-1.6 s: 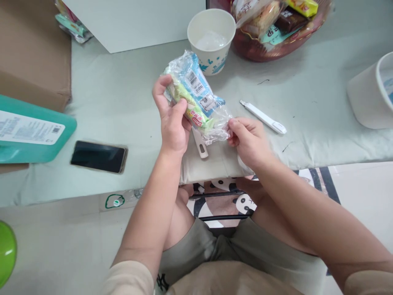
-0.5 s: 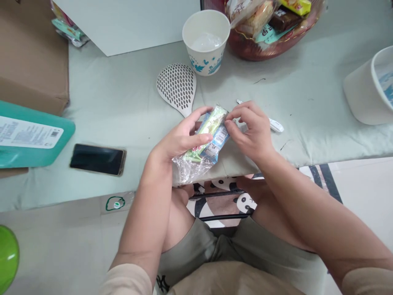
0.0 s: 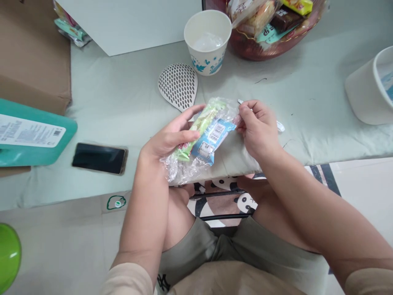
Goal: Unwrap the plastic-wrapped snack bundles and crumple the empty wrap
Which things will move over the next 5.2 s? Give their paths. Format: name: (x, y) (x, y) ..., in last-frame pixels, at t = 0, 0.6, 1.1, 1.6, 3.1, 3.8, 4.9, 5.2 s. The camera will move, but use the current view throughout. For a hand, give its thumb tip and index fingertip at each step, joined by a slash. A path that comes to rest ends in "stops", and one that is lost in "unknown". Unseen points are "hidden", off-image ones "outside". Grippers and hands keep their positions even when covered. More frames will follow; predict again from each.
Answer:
clear plastic wrap: (192, 160) (220, 119) (213, 111) (212, 112) (182, 117) (204, 117) (216, 109) (219, 143)
green and red snack bar: (199, 129) (207, 115) (199, 113) (188, 112) (130, 105) (149, 109) (180, 107) (208, 110)
blue snack packet: (212, 138) (227, 113) (232, 111) (239, 108) (239, 113) (252, 107) (281, 21) (292, 15)
left hand: (204, 135)/(208, 109) (216, 119)/(213, 107) (210, 115)/(200, 103) (189, 99)/(193, 101) (147, 95)/(137, 95) (169, 103)/(155, 99) (203, 103)/(191, 98) (218, 121)/(211, 117)
right hand: (239, 100)/(239, 112) (225, 116)/(233, 112) (234, 109)/(238, 105) (247, 105)/(245, 109) (263, 95)/(224, 106) (245, 107)/(252, 104) (285, 30)/outside (214, 103)/(200, 92)

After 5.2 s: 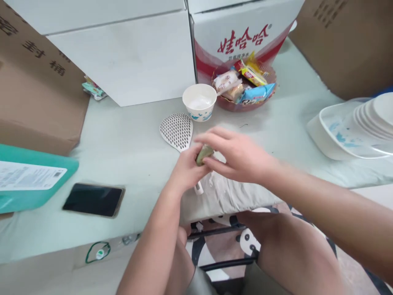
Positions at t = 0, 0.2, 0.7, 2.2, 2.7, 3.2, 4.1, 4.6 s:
clear plastic wrap: (216, 182) (217, 178) (216, 166) (213, 174) (212, 168) (224, 156) (198, 144) (215, 144)
green and red snack bar: (204, 153) (208, 157) hidden (251, 80) stops
left hand: (213, 162)/(208, 159) (216, 166)/(214, 160) (211, 159)/(206, 150) (183, 156)/(179, 153) (186, 157)/(178, 156) (200, 160)/(196, 160) (171, 137)/(171, 147) (163, 134)/(175, 143)
right hand: (209, 152)/(198, 143) (214, 152)/(209, 156) unknown

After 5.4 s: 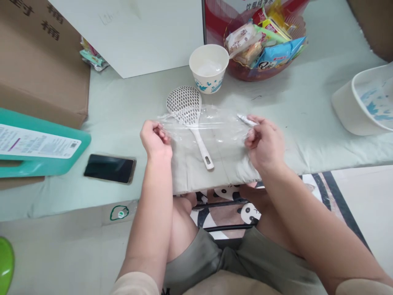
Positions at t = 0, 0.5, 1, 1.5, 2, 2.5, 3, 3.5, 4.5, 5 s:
clear plastic wrap: (206, 129) (189, 127) (199, 115) (221, 167) (222, 165) (219, 137) (216, 139) (217, 127) (214, 128) (213, 122)
left hand: (157, 120)/(158, 127) (141, 123)/(149, 134) (135, 115)/(144, 116) (199, 132)/(215, 129) (196, 117)/(223, 136) (192, 116)/(191, 118) (197, 123)/(196, 123) (181, 129)/(184, 127) (182, 128)/(177, 116) (193, 127)/(174, 104)
right hand: (253, 126)/(250, 120) (237, 124)/(229, 126) (233, 133)/(237, 137) (252, 125)/(252, 130) (261, 137)/(246, 121) (243, 120)/(249, 117) (233, 127)/(236, 131) (247, 126)/(248, 127) (243, 128)/(247, 111) (236, 126)/(240, 123)

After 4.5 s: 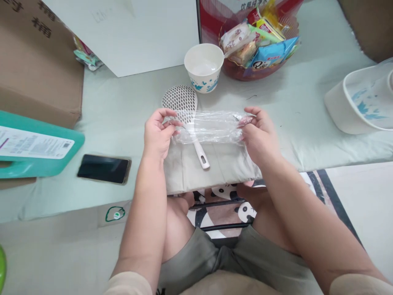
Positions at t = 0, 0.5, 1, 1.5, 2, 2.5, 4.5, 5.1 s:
clear plastic wrap: (209, 127) (208, 122) (212, 118) (209, 121) (208, 128) (203, 128) (193, 136) (224, 125)
left hand: (177, 127)/(172, 116) (188, 127)/(169, 103) (187, 127)/(188, 125) (178, 124)/(175, 119) (174, 115)/(174, 125) (179, 124)/(171, 116) unknown
right hand: (238, 127)/(242, 111) (231, 126)/(235, 123) (231, 124)/(228, 123) (241, 119)/(237, 116) (251, 108)/(239, 131) (227, 134)/(229, 131) (202, 176)/(197, 179) (237, 115)/(217, 109)

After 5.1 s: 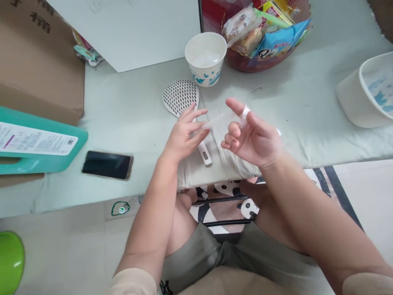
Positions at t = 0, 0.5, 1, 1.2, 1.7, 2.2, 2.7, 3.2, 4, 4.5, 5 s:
clear plastic wrap: (226, 120) (224, 129) (210, 126) (217, 137) (222, 128) (217, 133) (215, 129) (215, 128) (212, 124) (218, 127) (215, 133)
left hand: (212, 131)/(211, 131) (224, 146)/(222, 150) unknown
right hand: (240, 108)/(219, 102) (225, 114)/(216, 112) (216, 149)/(203, 154) (222, 158)/(200, 148) (222, 147)/(206, 122) (218, 150)/(211, 145) (217, 125)/(221, 127) (211, 131)/(220, 129) (211, 127)/(216, 126) (211, 128)/(217, 128) (211, 134)/(219, 136)

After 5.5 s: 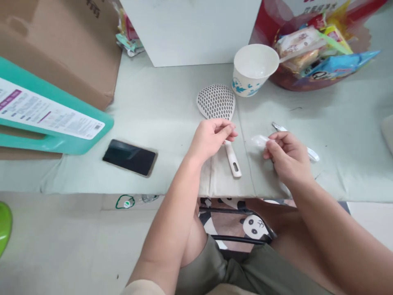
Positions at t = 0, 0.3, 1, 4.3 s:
clear plastic wrap: (260, 142) (261, 132) hidden hidden
left hand: (239, 126)/(235, 132) (223, 116)/(223, 124) (182, 93)/(201, 109) (112, 109)/(123, 104)
right hand: (263, 141)/(268, 141) (262, 134)/(268, 133) (233, 168)/(240, 160) unknown

